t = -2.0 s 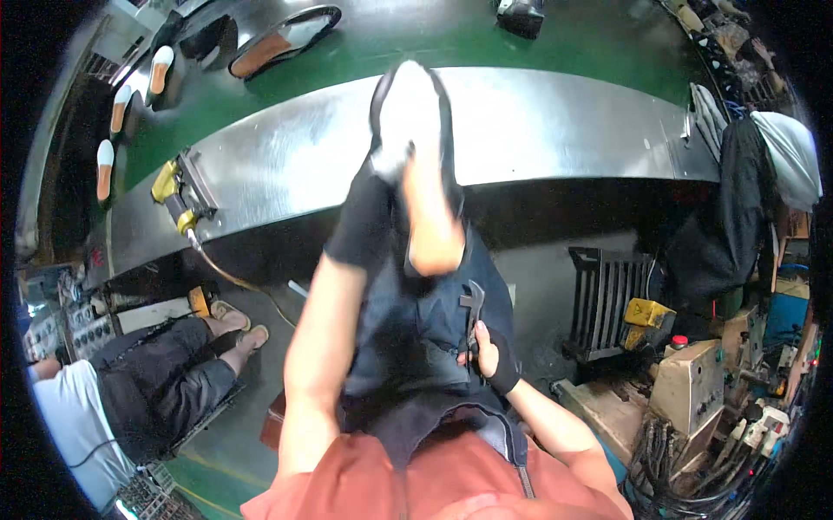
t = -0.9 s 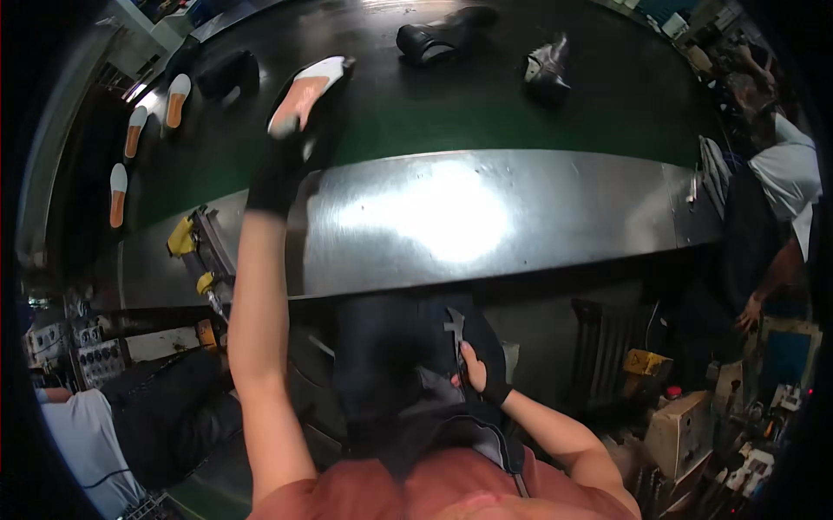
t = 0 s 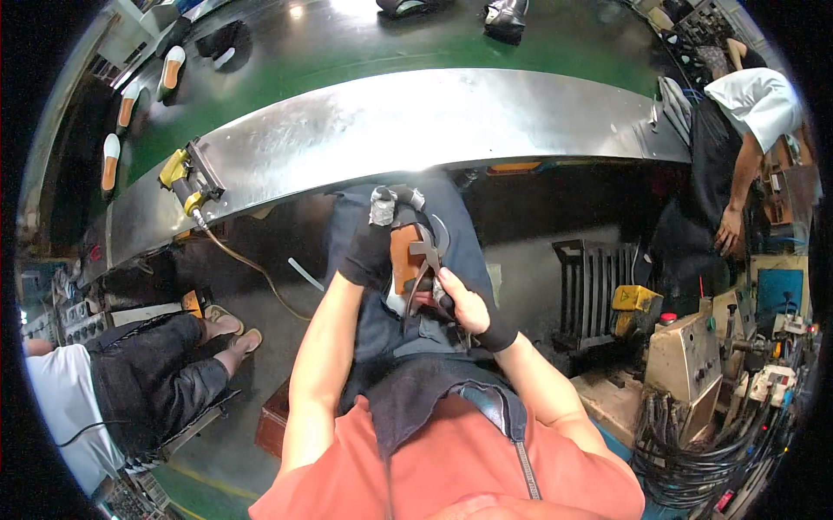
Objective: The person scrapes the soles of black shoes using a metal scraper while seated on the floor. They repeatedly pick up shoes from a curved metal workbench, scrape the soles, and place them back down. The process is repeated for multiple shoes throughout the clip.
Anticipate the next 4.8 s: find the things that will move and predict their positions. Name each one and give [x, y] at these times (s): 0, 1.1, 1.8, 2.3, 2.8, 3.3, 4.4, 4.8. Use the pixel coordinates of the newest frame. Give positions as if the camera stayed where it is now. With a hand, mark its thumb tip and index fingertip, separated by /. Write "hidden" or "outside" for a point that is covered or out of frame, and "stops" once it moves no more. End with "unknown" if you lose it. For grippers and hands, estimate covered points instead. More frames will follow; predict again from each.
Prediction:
metal lasting pliers (scraper tool): [428, 264] [449, 348] [436, 306] [478, 376] [454, 284] [440, 248] [451, 304] [452, 299]
black shoe with tan and white sole: [409, 257] [397, 299] [385, 256] [383, 311] [384, 254] [421, 257] stops
left hand: [397, 192]/[417, 202] [381, 290]/[385, 252] [359, 227]/[377, 219] [347, 296]/[405, 304] [389, 264]/[395, 240] [405, 299]/[398, 269] [437, 314]/[400, 289] [424, 287]/[421, 281]
right hand: [445, 271]/[415, 282] [444, 351]/[437, 338] [442, 313]/[416, 304] [468, 378]/[458, 369] [454, 300]/[452, 325] [454, 259]/[472, 272] [462, 309]/[474, 318] [471, 307]/[482, 305]

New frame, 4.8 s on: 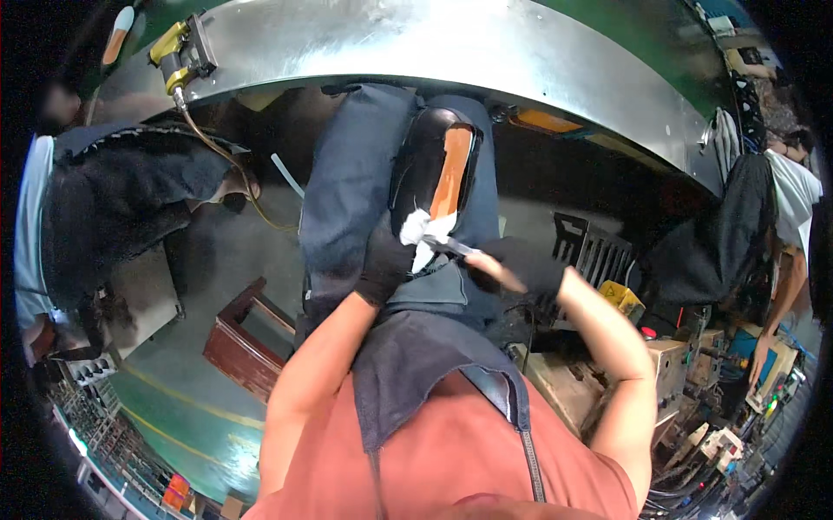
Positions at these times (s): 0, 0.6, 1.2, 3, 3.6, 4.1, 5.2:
metal lasting pliers (scraper tool): [450, 244] [466, 243] [452, 253] [447, 198] [453, 216] [481, 213] [456, 189]
black shoe with tan and white sole: [436, 186] [430, 182] [436, 194] [429, 174] [423, 174] [420, 176] outside
left hand: [422, 222]/[418, 214] [413, 242]/[396, 221] [407, 265]/[381, 215] [404, 161]/[427, 162] [400, 153]/[409, 150] [426, 213]/[415, 175] [356, 184]/[340, 204]
right hand: [471, 260]/[481, 260] [481, 261]/[487, 267] [469, 268]/[480, 262] [469, 219]/[481, 212] [471, 237]/[479, 238] [490, 229]/[478, 253] [461, 184]/[441, 218]

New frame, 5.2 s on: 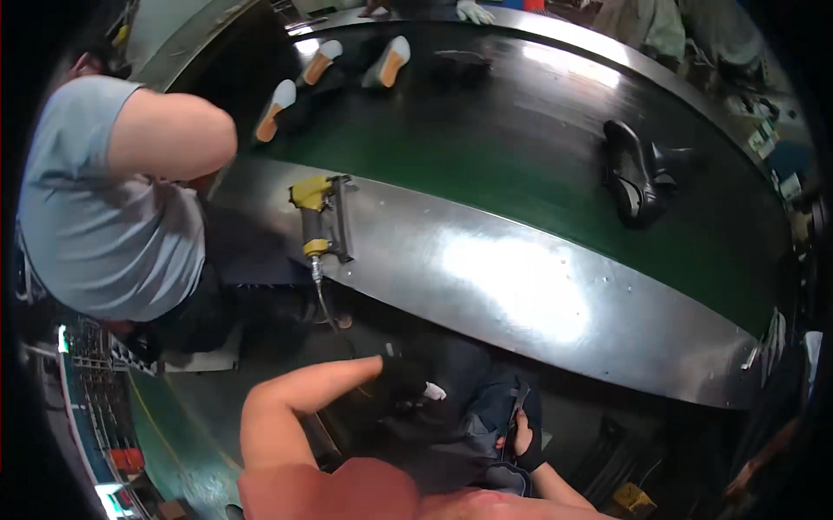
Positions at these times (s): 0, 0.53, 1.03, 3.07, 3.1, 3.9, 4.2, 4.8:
metal lasting pliers (scraper tool): [518, 409] [519, 406] [516, 402] [556, 177] stops
left hand: [442, 398]/[424, 406] [448, 405]/[418, 409] [445, 403]/[423, 403] [570, 458]/[574, 454] [571, 457]/[575, 454] [579, 448]/[586, 444] [584, 444]/[593, 441] [593, 437]/[604, 434]
right hand: [523, 410]/[498, 427] [526, 401]/[508, 412] [525, 400]/[508, 407] [549, 195]/[528, 207] [549, 192]/[528, 206] [551, 187]/[529, 206] stops

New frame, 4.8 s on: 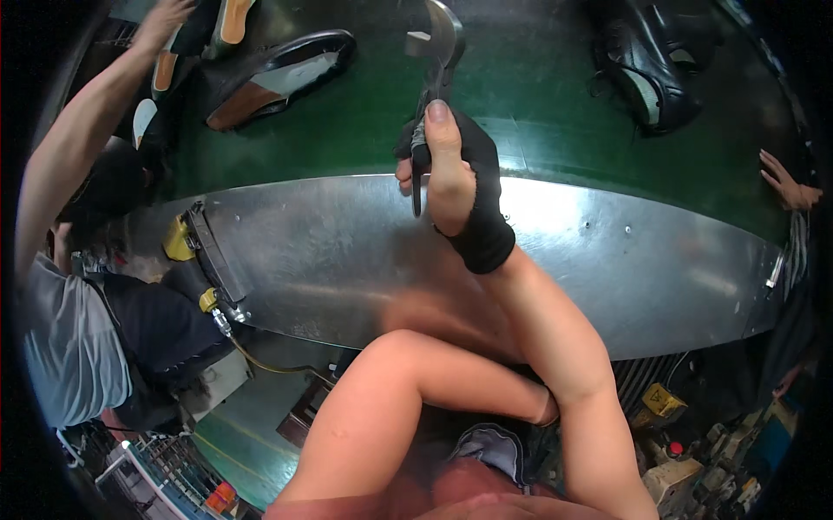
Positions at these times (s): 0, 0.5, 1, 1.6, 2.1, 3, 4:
metal lasting pliers (scraper tool): [435, 84] [437, 82] [437, 81] [563, 428] [464, 443] hidden [462, 472]
black shoe with tan and white sole: [280, 81] [280, 81] [294, 55] [332, 442] [438, 454] [426, 511] [424, 486]
left hand: [594, 407]/[608, 400] [251, 142]/[240, 111] [316, 100]/[269, 100] [302, 431]/[254, 368] [443, 424]/[459, 414] [428, 505]/[441, 481] [441, 473]/[438, 464]
right hand: [436, 107]/[407, 150] [439, 101]/[414, 145] [437, 99]/[412, 143] [569, 442]/[521, 438] [467, 464]/[449, 455] [454, 490]/[448, 475] [453, 487]/[447, 460]

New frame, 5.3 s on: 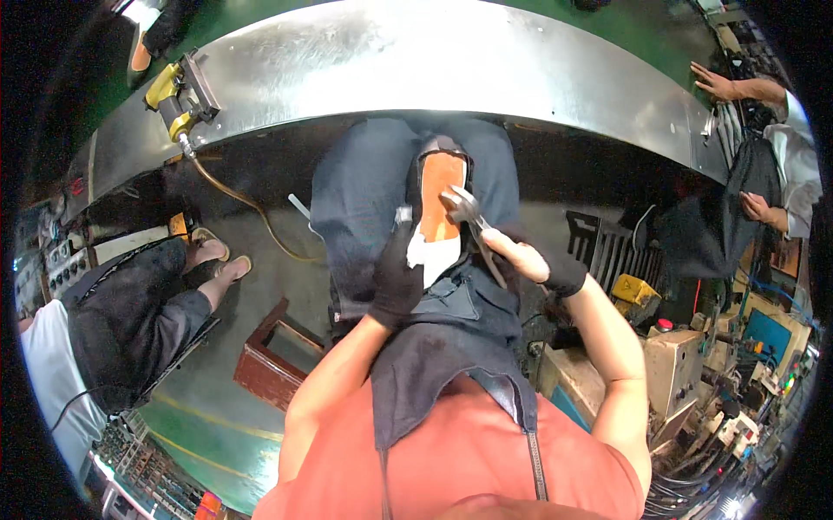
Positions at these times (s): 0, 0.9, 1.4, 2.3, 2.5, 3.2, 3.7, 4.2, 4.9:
metal lasting pliers (scraper tool): [474, 221] [464, 260] [460, 270] [485, 249] [451, 237] [429, 341] [510, 260] [458, 265] [477, 236]
black shoe with tan and white sole: [440, 211] [444, 201] [443, 199] [443, 206] [445, 203] [449, 209] [409, 225] [439, 211] [432, 201]
left hand: [417, 243]/[405, 211] [459, 252]/[440, 212] [442, 280]/[426, 254] [440, 241]/[423, 233] [437, 265]/[431, 248] [449, 279]/[420, 242] [419, 225]/[379, 170] [435, 259]/[415, 226] [420, 203]/[434, 187]
right hand: [483, 228]/[471, 245] [483, 270]/[489, 257] [476, 282]/[494, 277] [510, 268]/[524, 273] [480, 258]/[487, 254] [451, 331]/[469, 308] [519, 288]/[524, 296] [475, 276]/[496, 264] [495, 256]/[501, 260]

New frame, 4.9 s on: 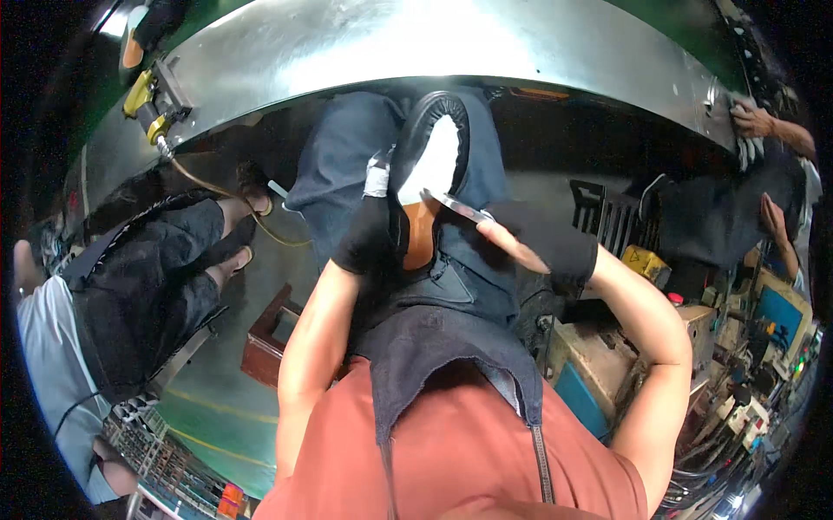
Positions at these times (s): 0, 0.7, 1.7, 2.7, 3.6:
metal lasting pliers (scraper tool): [461, 209] [430, 245] [482, 240] [466, 173] [429, 220]
black shoe with tan and white sole: [427, 175] [426, 180] [400, 136] outside outside
black shoe with tan and white sole: hidden hidden outside outside [398, 204]
left hand: [389, 178]/[410, 160] [429, 248]/[414, 173] [411, 113]/[383, 65] outside [370, 116]/[413, 136]
right hand: [481, 230]/[490, 234] [461, 260]/[475, 242] [486, 251]/[469, 264] [471, 169]/[457, 213] [448, 247]/[431, 257]

